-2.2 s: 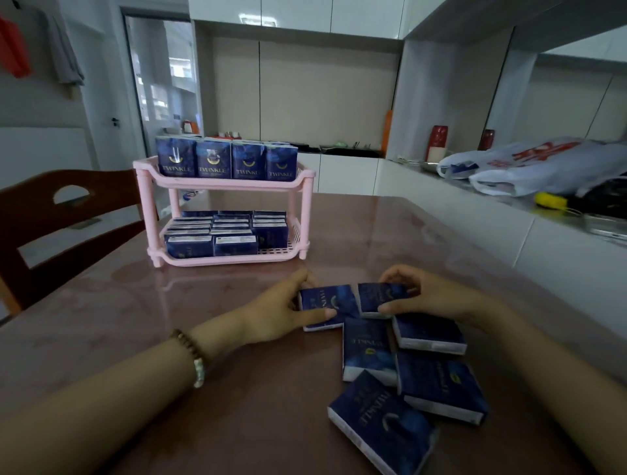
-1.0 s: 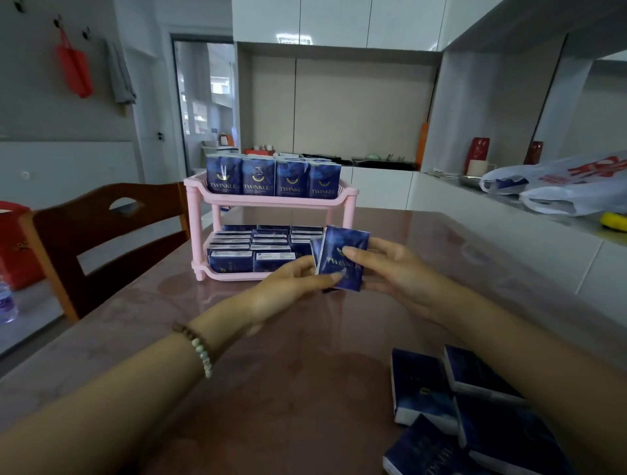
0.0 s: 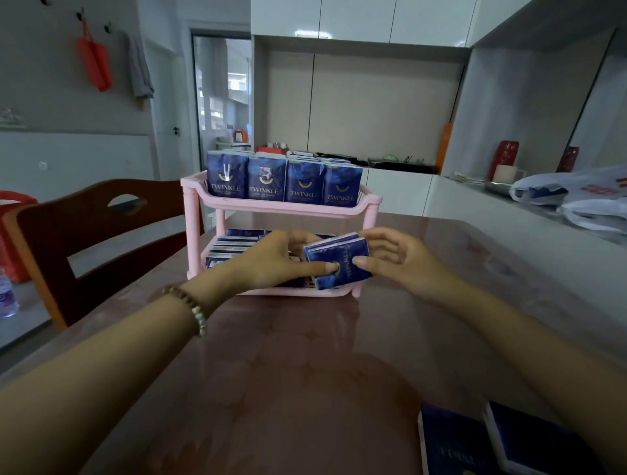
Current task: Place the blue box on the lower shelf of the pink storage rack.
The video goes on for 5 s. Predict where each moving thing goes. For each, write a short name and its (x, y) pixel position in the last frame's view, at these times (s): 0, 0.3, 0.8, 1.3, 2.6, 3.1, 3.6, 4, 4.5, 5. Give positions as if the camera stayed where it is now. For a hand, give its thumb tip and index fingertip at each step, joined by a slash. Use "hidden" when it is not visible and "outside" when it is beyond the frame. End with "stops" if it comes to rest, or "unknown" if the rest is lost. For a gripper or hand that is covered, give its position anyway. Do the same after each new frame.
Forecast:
blue Twinkle tissue pack: (330, 250) (322, 239) (322, 238) (324, 252) (321, 259) stops
blue Twinkle tissue pack: (338, 262) (330, 251) (329, 248) (328, 264) (325, 275) stops
left hand: (333, 266)/(332, 256) (325, 252)/(320, 240) (329, 248)/(319, 236) (324, 267)/(317, 256) (286, 276)/(283, 242) (292, 234)/(287, 227) (291, 237)/(292, 234) (261, 238)/(261, 216) (299, 237)/(290, 227) (451, 414)/(418, 360)
right hand: (355, 261)/(353, 238) (369, 260)/(381, 224) (344, 270)/(354, 232) (340, 272)/(351, 238) (336, 270)/(345, 263) (329, 264)/(333, 238) (328, 273)/(327, 242) (328, 276)/(326, 245) (347, 265)/(349, 238) (486, 373)/(462, 352)

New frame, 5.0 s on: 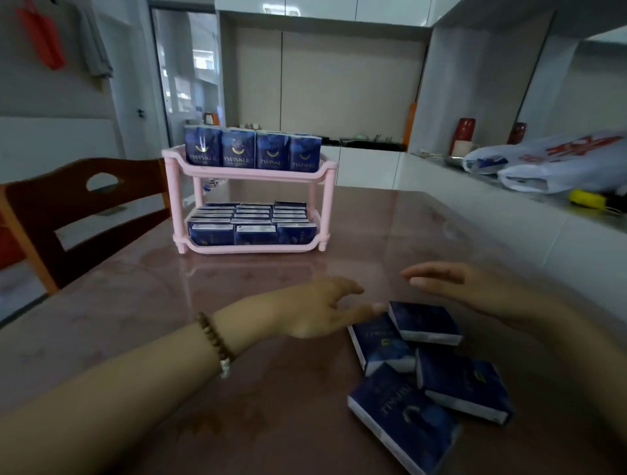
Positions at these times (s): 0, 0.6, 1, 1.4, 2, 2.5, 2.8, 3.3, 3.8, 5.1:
blue Twinkle tissue pack: (380, 343) (371, 342) (282, 289) (277, 282) (277, 282) (277, 282) (277, 282) (277, 282) (311, 301) (232, 114)
blue Twinkle tissue pack: (424, 322) (413, 314) (389, 257) (307, 178) (211, 145) (208, 148) (206, 148) (201, 143) stops
blue Twinkle tissue pack: (462, 384) (462, 384) (462, 384) (462, 384) (462, 384) (462, 384) (462, 384) (462, 384) (462, 384) (321, 149)
left hand: (381, 309)/(366, 285) (374, 333)/(362, 308) (288, 277)/(265, 275) (214, 153)/(211, 157) (170, 147)/(183, 133) (179, 144)/(180, 127) (178, 146)/(179, 129) (251, 216)/(267, 214) (315, 302)/(305, 294) (235, 104)/(227, 85)
right hand: (410, 285)/(396, 275) (404, 329)/(388, 298) (385, 263)/(390, 248) (308, 168)/(314, 151) (205, 139)/(204, 115) (207, 132)/(205, 122) (206, 131)/(203, 120) (277, 200)/(269, 193) (407, 345)/(385, 320) (319, 125)/(322, 105)

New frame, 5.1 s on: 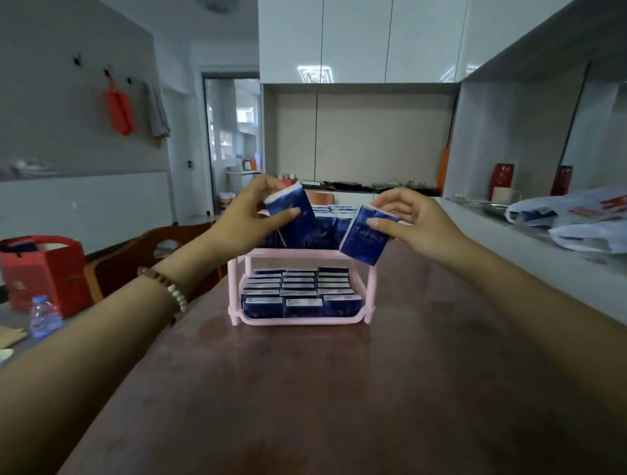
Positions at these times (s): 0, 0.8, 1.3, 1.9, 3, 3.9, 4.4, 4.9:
blue Twinkle tissue pack: (291, 214) (289, 226) stops
blue Twinkle tissue pack: (368, 234) (323, 229) stops
blue Twinkle tissue pack: hidden hidden hidden hidden outside (368, 219) (353, 219) (350, 233)
left hand: (294, 207)/(289, 194) (290, 216)/(297, 206) (289, 220)/(296, 206) (308, 229)/(310, 207) outside (323, 230)/(317, 212) (282, 213)/(271, 198) (275, 204)/(254, 190)
right hand: (369, 221)/(372, 204) (320, 216)/(316, 203) (321, 220)/(315, 209) (341, 226)/(335, 203) outside (377, 212)/(374, 193) (355, 209)/(351, 197) (341, 229)/(353, 206)

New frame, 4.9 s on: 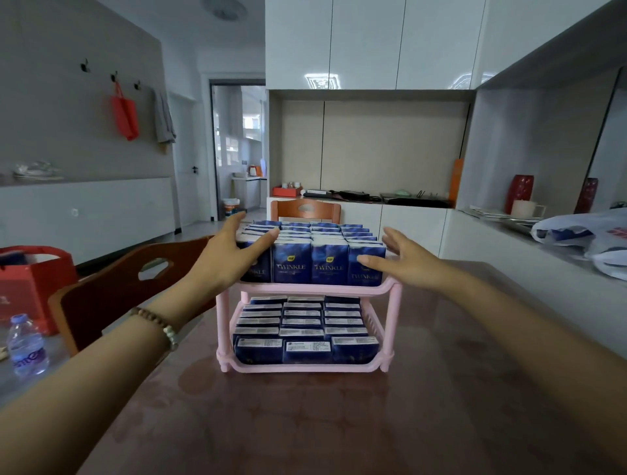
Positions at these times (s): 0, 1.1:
left hand: (276, 230)/(251, 210) (297, 219)/(291, 226)
right hand: (356, 261)/(368, 230) (314, 218)/(316, 228)

